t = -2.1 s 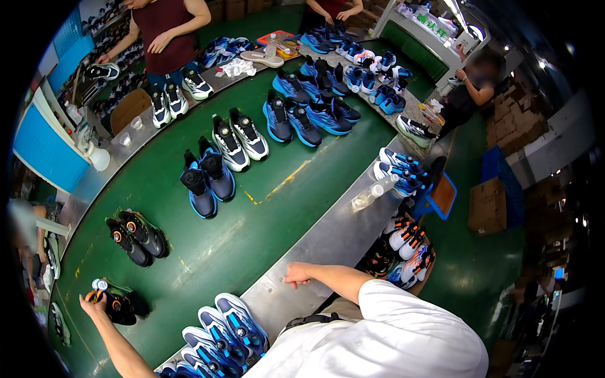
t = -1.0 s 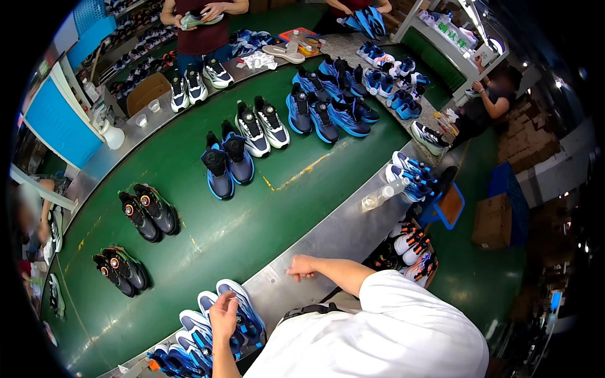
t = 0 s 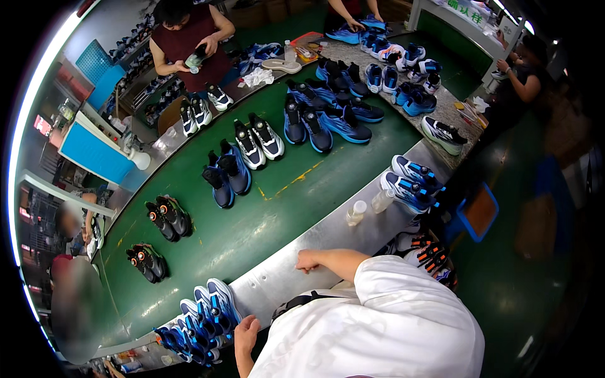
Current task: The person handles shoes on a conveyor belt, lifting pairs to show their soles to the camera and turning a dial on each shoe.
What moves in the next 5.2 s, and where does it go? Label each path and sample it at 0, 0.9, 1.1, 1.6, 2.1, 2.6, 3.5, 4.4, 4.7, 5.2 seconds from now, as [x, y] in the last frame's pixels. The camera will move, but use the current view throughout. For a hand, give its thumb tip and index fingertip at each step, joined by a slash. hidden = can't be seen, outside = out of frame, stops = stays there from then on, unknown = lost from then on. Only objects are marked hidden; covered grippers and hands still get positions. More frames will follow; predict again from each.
left hand: [256, 322]/[255, 318] [271, 312]/[272, 315] [269, 310]/[273, 316] [265, 311]/[273, 317] [265, 312]/[272, 318] [262, 311]/[272, 318] [263, 310]/[271, 319] [261, 313]/[267, 322] [264, 316]/[266, 321] [266, 309]/[275, 315]

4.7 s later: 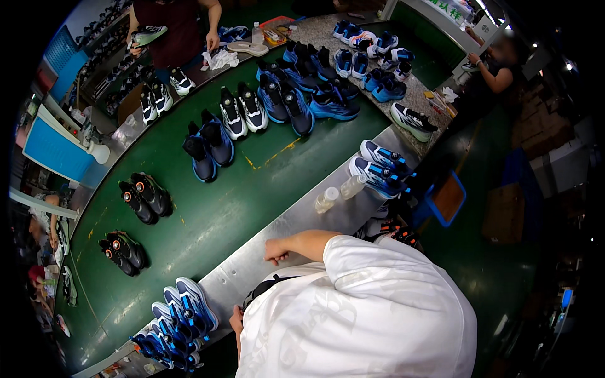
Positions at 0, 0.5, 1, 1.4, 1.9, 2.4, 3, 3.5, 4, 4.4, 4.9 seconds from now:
black sneaker with orange dial: [153, 194] [153, 194] [153, 194] [153, 194] [153, 194] [154, 186] [195, 257] [229, 265] stops
left hand: [239, 307]/[241, 313] [241, 301]/[251, 306] [247, 298]/[257, 302] [175, 267]/[181, 269] [150, 251]/[156, 251] [167, 253]/[174, 253] [178, 262]/[171, 253] [252, 282]/[238, 274] [258, 276]/[236, 268] [255, 272]/[234, 258] [254, 270]/[233, 259]
right hand: [267, 260]/[275, 264] [269, 256]/[281, 259] [274, 253]/[285, 256] [275, 254]/[287, 258] [275, 254]/[284, 256] [168, 195]/[182, 174] [227, 240]/[216, 233] [255, 271]/[247, 263] [247, 275]/[259, 266] [251, 270]/[248, 261] [243, 274]/[261, 263]

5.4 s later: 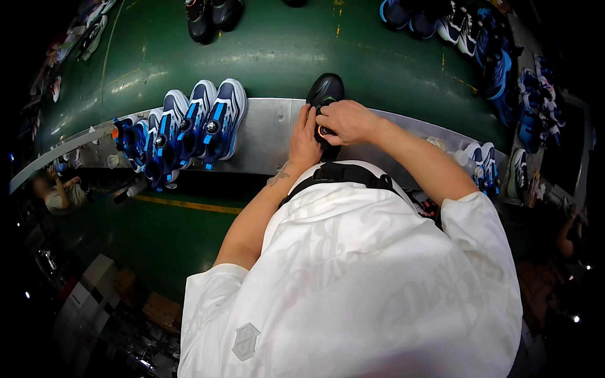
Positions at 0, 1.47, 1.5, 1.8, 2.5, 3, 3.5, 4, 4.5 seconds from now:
black sneaker with orange dial: [325, 109] [325, 110] [325, 111] [325, 112] [334, 120] [377, 13] outside outside outside
black sneaker with orange dial: [294, 3] [294, 3] [294, 3] [294, 3] [294, 3] [294, 3] [294, 3] [294, 3] outside
left hand: [321, 132]/[314, 106] [319, 138]/[311, 109] [319, 137]/[311, 109] [318, 140]/[309, 113] [303, 128]/[320, 104] [289, 107]/[283, 99] [291, 108]/[295, 116] [291, 106]/[291, 119] [291, 108]/[291, 121]
right hand: [327, 136]/[330, 124] [324, 137]/[337, 129] [324, 138]/[335, 124] [332, 146]/[328, 108] [357, 100]/[359, 102] [411, 32]/[402, 40] [361, 7]/[373, 20] outside outside

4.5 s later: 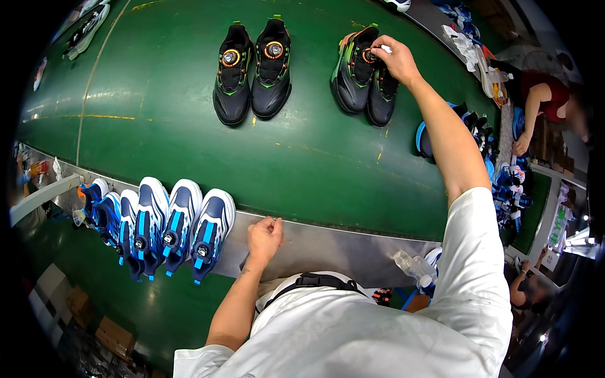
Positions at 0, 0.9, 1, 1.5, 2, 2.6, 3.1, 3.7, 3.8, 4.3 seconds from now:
black sneaker with orange dial: [271, 70] [271, 70] [271, 70] [271, 70] [271, 70] [271, 70] [304, 83] [299, 225] [301, 237] [305, 230]
black sneaker with orange dial: [354, 70] [355, 74] [359, 75] [362, 77] [365, 80] [385, 95] stops
left hand: [280, 220]/[278, 233] [279, 220]/[277, 234] [279, 220]/[277, 234] [279, 221]/[277, 233] [277, 220]/[276, 233] [281, 221]/[277, 231] [281, 221]/[278, 230] [301, 241]/[274, 208] [297, 249]/[280, 217] [303, 238]/[289, 215]
right hand: [370, 48]/[371, 45] [369, 49]/[382, 49] [375, 49]/[381, 46] [380, 46]/[380, 48] [384, 42]/[388, 42] [302, 48]/[310, 38] [309, 65]/[322, 63] [327, 243]/[324, 252] [320, 258]/[317, 266] [312, 238]/[310, 225]

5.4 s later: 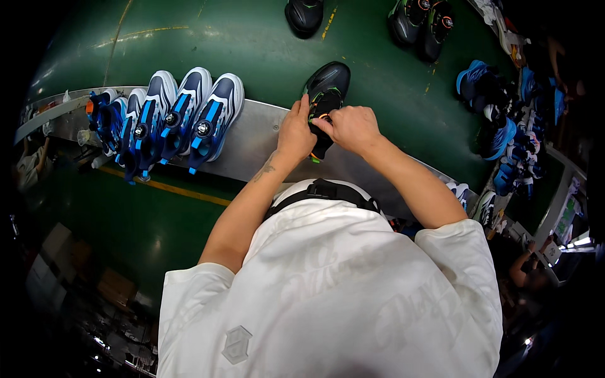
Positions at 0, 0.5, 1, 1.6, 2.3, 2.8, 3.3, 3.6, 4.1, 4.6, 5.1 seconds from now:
black sneaker with orange dial: [323, 106] [323, 121] [323, 121] [327, 121] [331, 121] [330, 120] [331, 118] [333, 117] [332, 113] [333, 122] [343, 139]
left hand: [310, 126]/[304, 97] [310, 144]/[302, 115] [315, 144]/[304, 114] [320, 139]/[308, 114] [317, 136]/[311, 118] [316, 137]/[313, 115] [317, 135]/[313, 117] [321, 135]/[314, 115] [320, 136]/[312, 119] [313, 140]/[316, 126] [308, 139]/[320, 115]
right hand: [318, 124]/[338, 123] [315, 142]/[332, 138] [319, 143]/[333, 138] [329, 154]/[331, 134] [323, 145]/[331, 139] [332, 142]/[340, 128] [326, 140]/[336, 130] [333, 152]/[338, 133] [330, 144]/[333, 132] [358, 109]/[371, 93] [389, 125]/[386, 135]

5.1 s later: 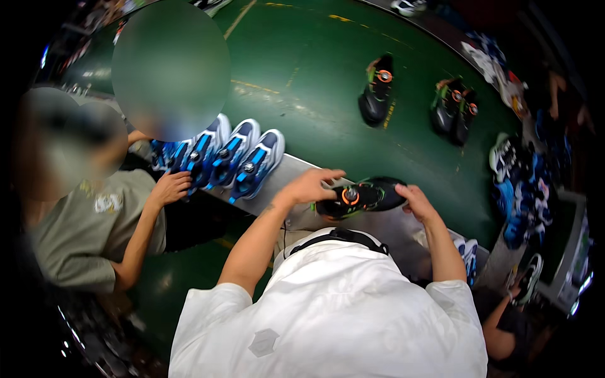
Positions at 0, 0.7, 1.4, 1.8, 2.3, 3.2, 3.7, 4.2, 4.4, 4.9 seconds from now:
black sneaker with orange dial: [361, 198] [408, 102] [411, 99] [404, 98] [409, 98] stops
left hand: [331, 192]/[342, 174] [304, 186]/[304, 199] [302, 183]/[301, 200] [302, 180]/[301, 198] [302, 177]/[301, 198] [299, 177]/[296, 198] [298, 174]/[293, 194] [292, 169]/[287, 188] [290, 171]/[286, 187] [285, 214]/[283, 222]
right hand: [399, 184]/[398, 194] [414, 123]/[405, 135] [404, 124]/[423, 118] [404, 122]/[414, 121] [389, 186]/[391, 192] [394, 193]/[393, 196] [391, 190]/[390, 193] stops

